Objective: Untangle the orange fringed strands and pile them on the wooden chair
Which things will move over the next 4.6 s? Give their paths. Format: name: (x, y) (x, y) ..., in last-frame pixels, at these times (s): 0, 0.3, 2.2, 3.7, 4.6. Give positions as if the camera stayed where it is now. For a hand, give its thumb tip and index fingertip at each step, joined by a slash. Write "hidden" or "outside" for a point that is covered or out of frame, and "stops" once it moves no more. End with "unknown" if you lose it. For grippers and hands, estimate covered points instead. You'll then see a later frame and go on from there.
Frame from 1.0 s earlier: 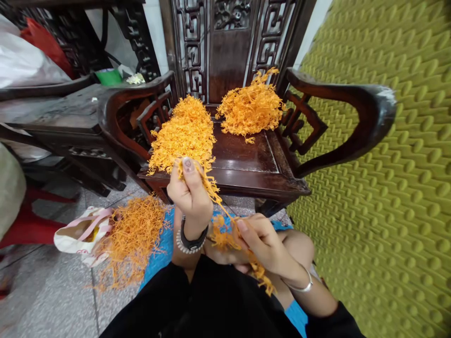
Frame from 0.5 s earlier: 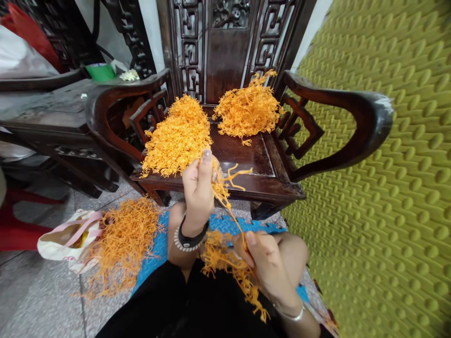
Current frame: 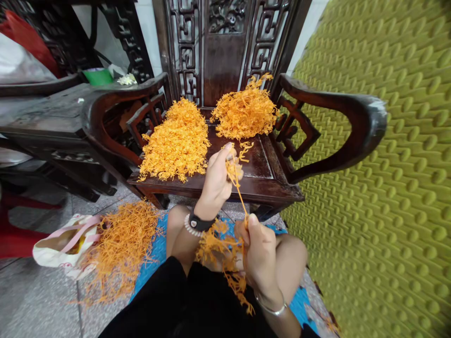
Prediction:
orange fringed strand: (231, 235) (233, 246) (251, 253) (234, 241) (222, 271)
right hand: (250, 211)/(249, 243) (270, 235)/(259, 267) (290, 222)/(290, 254) (258, 230)/(266, 249) unknown

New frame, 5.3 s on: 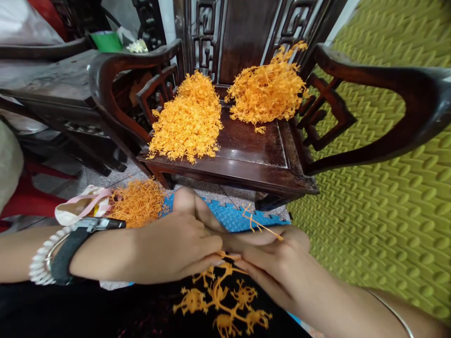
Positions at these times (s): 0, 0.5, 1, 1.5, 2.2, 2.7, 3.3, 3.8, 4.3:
orange fringed strand: (224, 286) (248, 302) (297, 264) (276, 199) (246, 228) (307, 312) (350, 274) (297, 209) (282, 183)
left hand: (220, 253)/(204, 257) (204, 304)/(186, 307) (164, 149)/(155, 159) (194, 100)/(190, 102) (258, 207)/(263, 199) (232, 249)/(225, 267) (159, 167)/(152, 179) (199, 102)/(190, 94) (284, 201)/(284, 171)
right hand: (238, 258)/(248, 274) (280, 314)/outside (325, 247)/(326, 258) (308, 190)/(290, 182) (264, 195)/(264, 209) unknown

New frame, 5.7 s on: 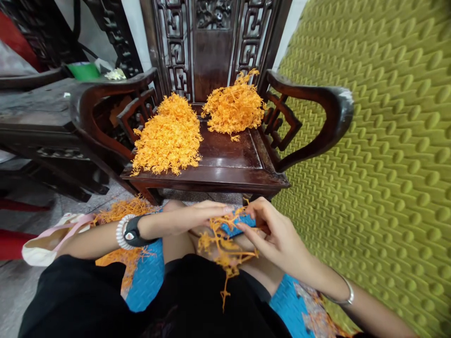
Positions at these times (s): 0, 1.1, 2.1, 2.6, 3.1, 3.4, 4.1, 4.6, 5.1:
orange fringed strand: (227, 244) (230, 257) (233, 234) (237, 255) (289, 208) (256, 190) (258, 181) (241, 200) (283, 199)
left hand: (235, 212)/(240, 222) (245, 261)/(217, 268) (212, 257)/(205, 272) (206, 272)/(197, 280) unknown
right hand: (241, 224)/(244, 220) (257, 250)/(244, 243) (262, 253)/(248, 239) (238, 261)/(243, 277) (288, 214)/(281, 225) (258, 185)/(248, 183) (252, 181)/(251, 191) (235, 188)/(239, 189) (270, 199)/(274, 211)

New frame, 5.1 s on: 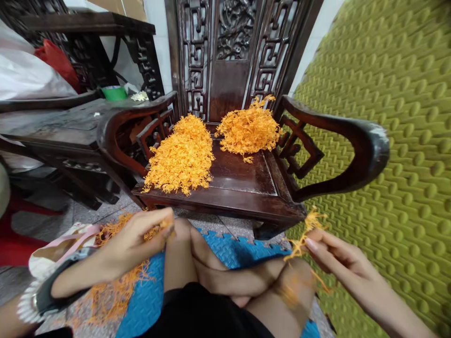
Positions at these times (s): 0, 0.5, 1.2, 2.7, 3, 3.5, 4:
orange fringed strand: (304, 246) (231, 254) (315, 273) (207, 239) (189, 241) hidden hidden
left hand: (178, 225)/(168, 238) (223, 228)/(215, 235) (172, 166)/(170, 179) (192, 240)/(201, 214) (168, 252)/(172, 263) (113, 239)/(90, 245) (126, 221)/(120, 218)
right hand: (290, 245)/(293, 259) (233, 250)/(244, 267) (312, 268)/(310, 282) (207, 241)/(205, 243) (191, 244)/(193, 231) (208, 247)/(209, 240) (222, 236)/(217, 238)

